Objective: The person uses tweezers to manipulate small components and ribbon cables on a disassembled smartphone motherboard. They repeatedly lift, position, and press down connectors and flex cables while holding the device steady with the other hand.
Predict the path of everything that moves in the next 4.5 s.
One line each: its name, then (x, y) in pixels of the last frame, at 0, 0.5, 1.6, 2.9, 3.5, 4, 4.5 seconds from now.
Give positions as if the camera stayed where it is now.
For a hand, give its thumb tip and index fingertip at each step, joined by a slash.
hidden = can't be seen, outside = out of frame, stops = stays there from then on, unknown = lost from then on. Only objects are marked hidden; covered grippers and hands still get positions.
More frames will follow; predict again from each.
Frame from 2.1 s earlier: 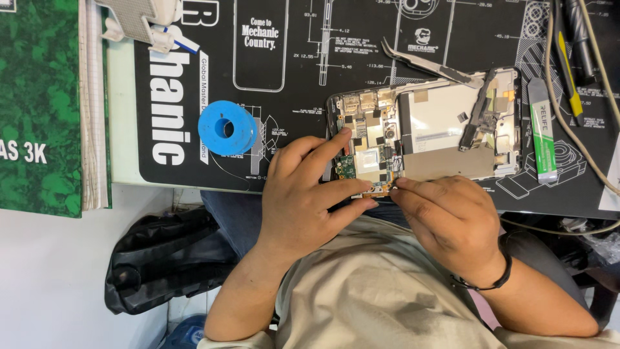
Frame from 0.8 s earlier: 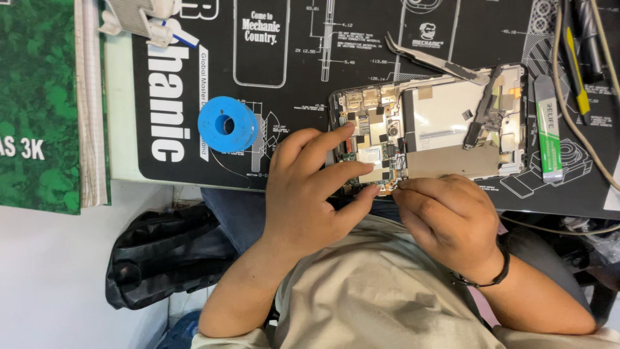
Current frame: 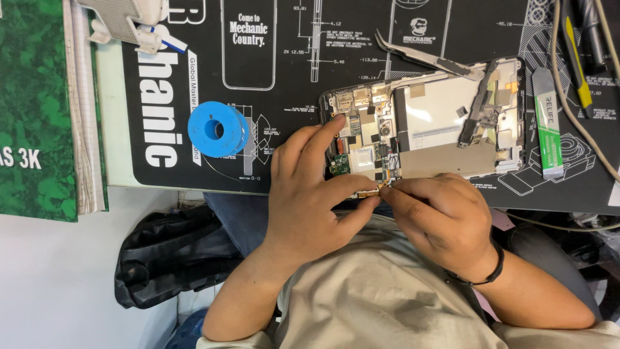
left hand: (372, 201)/(369, 185) (374, 201)/(366, 186) (378, 199)/(366, 183) (374, 193)/(363, 171) (373, 193)/(358, 166) stops
right hand: (394, 204)/(387, 191) (396, 202)/(386, 189) (402, 194)/(411, 183) (409, 210)/(415, 180) (406, 130)/(392, 109) (411, 134)/(392, 116) (405, 136)/(386, 114)

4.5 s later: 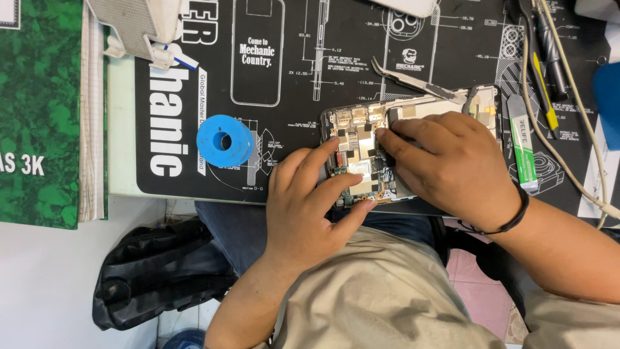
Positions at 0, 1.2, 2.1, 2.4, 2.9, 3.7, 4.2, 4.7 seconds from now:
right hand: (397, 155)/(381, 135) (400, 151)/(381, 139) (386, 135)/(392, 126) (383, 134)/(391, 123) (385, 135)/(389, 124) (379, 137)/(389, 123) stops

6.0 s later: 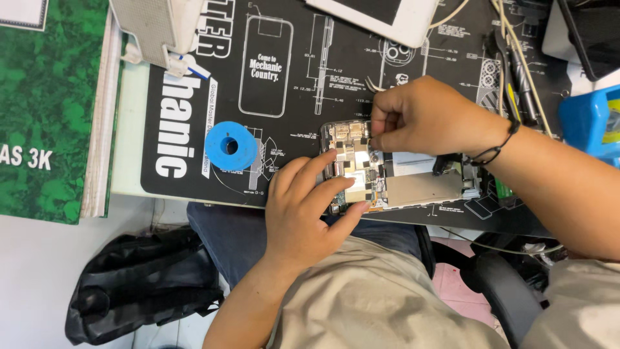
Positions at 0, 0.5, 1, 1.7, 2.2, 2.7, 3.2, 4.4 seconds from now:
gray metal precision screwdriver: (521, 85) (521, 85) (521, 85) (522, 77) (497, 33) outside outside outside
right hand: (377, 147)/(382, 138) (487, 21)/(486, 13) (587, 120)/(589, 106) (544, 95)/(551, 80) (516, 66)/(521, 42) outside outside outside

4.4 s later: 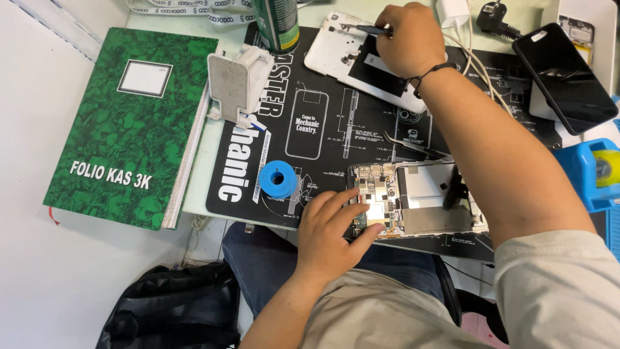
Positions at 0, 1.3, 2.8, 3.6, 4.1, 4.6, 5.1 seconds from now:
gray metal precision screwdriver: (373, 30) (406, 137) (442, 176) (445, 169) (445, 170) stops
left hand: (379, 228)/(365, 208) (369, 212)/(363, 202) (415, 166)/(420, 162) (404, 163)/(407, 153) (405, 164)/(406, 155) (406, 170)/(409, 160) (406, 173)/(409, 162)
right hand: (383, 34)/(380, 23) (421, 137)/(415, 146) (453, 170)/(446, 178) (461, 171)/(456, 172) (463, 170)/(460, 174) stops

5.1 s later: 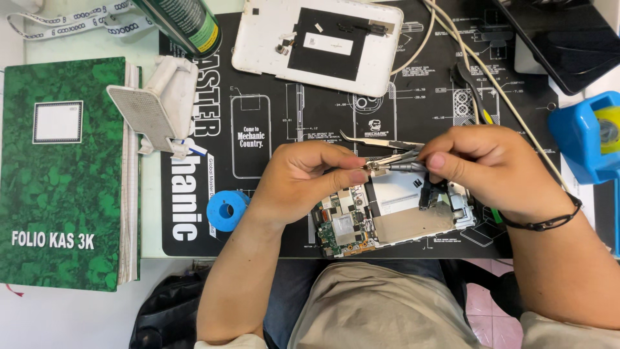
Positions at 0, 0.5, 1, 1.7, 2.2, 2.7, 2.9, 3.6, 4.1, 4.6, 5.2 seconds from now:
gray metal precision screwdriver: (411, 167) (411, 166) (413, 168) (414, 174) (390, 250) (365, 258) (356, 260) (354, 254) (361, 252) (348, 258) (368, 247)
left hand: (356, 180)/(359, 166) (356, 179)/(357, 165) (357, 192)/(363, 149) (349, 283)/(335, 233) (343, 272)/(336, 241) (340, 259)/(336, 239) (341, 259)/(337, 239) (342, 260)/(338, 238) (340, 260)/(338, 238) (342, 263)/(339, 240) (344, 271)/(331, 241)
right hand: (434, 163)/(424, 161) (429, 175)/(422, 158) (436, 165)/(426, 160) (432, 185)/(430, 163) (421, 265)/(403, 247) (388, 270)/(388, 261) (393, 283)/(374, 263) (396, 264)/(378, 247) (383, 268)/(403, 247) (387, 271)/(368, 250) (387, 260)/(390, 239)

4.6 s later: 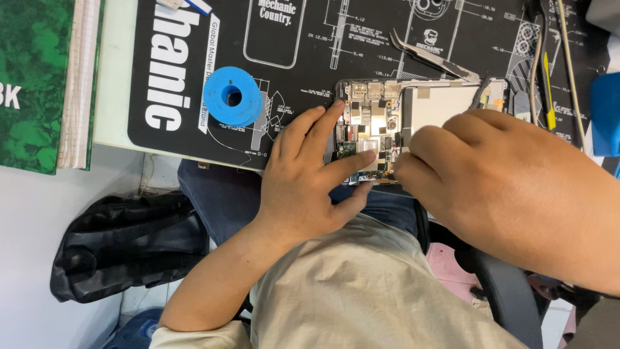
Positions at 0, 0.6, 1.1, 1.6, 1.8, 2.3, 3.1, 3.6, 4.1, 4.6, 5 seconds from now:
gray metal precision screwdriver: (390, 175) (414, 167) (469, 172) (465, 175) (460, 177) (454, 178) (439, 179) (436, 184) (439, 187) (480, 172) (441, 178)
left hand: (366, 187)/(370, 160) (371, 194)/(366, 157) (404, 200)/(404, 174) (393, 187)/(391, 181) (398, 195)/(386, 193) (394, 195)/(388, 182) (389, 198)/(374, 186) (390, 205)/(379, 197) (391, 210)/(381, 205) (383, 190)/(375, 133) (380, 180)/(371, 129)
right hand: (438, 195)/(421, 168) (435, 184)/(448, 160) (479, 189)/(502, 163) (471, 190)/(490, 165) (463, 191)/(479, 168) (458, 190)/(470, 172) (452, 187)/(457, 170) (454, 186)/(456, 179) (455, 193)/(458, 179) (500, 190)/(517, 169) (457, 191)/(472, 173)

